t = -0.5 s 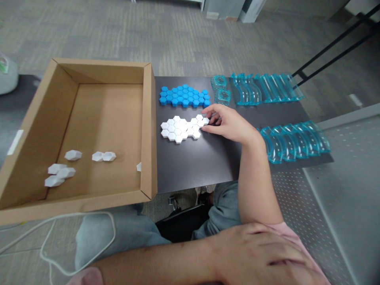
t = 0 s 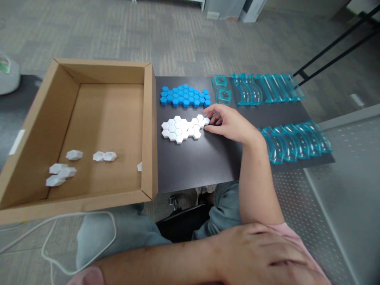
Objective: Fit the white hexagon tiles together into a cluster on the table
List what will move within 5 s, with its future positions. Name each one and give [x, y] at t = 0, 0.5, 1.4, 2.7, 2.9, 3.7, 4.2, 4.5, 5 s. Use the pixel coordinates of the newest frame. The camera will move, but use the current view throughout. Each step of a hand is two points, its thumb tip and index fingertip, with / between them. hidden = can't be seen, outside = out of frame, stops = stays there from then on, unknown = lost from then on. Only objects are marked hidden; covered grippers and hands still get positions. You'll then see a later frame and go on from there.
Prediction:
right hand: [203, 130]/[202, 117] [205, 129]/[202, 116] [204, 128]/[200, 117] [199, 124]/[192, 120] [199, 123]/[193, 120] [201, 124]/[196, 116] [200, 124]/[197, 117] [200, 124]/[197, 118] [197, 123]/[193, 120]

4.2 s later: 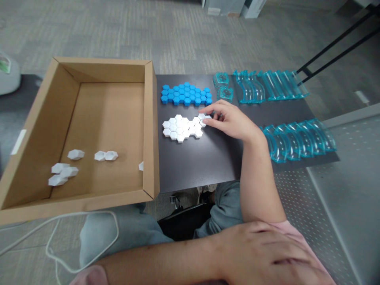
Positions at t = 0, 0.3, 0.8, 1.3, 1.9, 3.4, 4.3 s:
left hand: [292, 284]/[319, 277] outside/[320, 277] outside/[322, 277] outside/[321, 278] stops

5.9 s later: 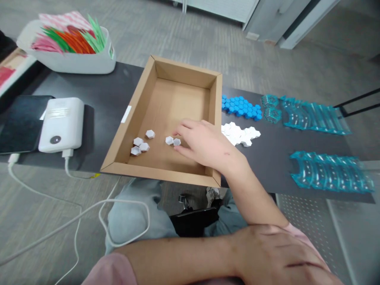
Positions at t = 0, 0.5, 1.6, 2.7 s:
white hexagon tile: [177, 142] [211, 126] [263, 144] [259, 140]
right hand: [177, 143]/[175, 141] [211, 128]/[199, 125] [259, 147]/[266, 143] [254, 146]/[262, 139]

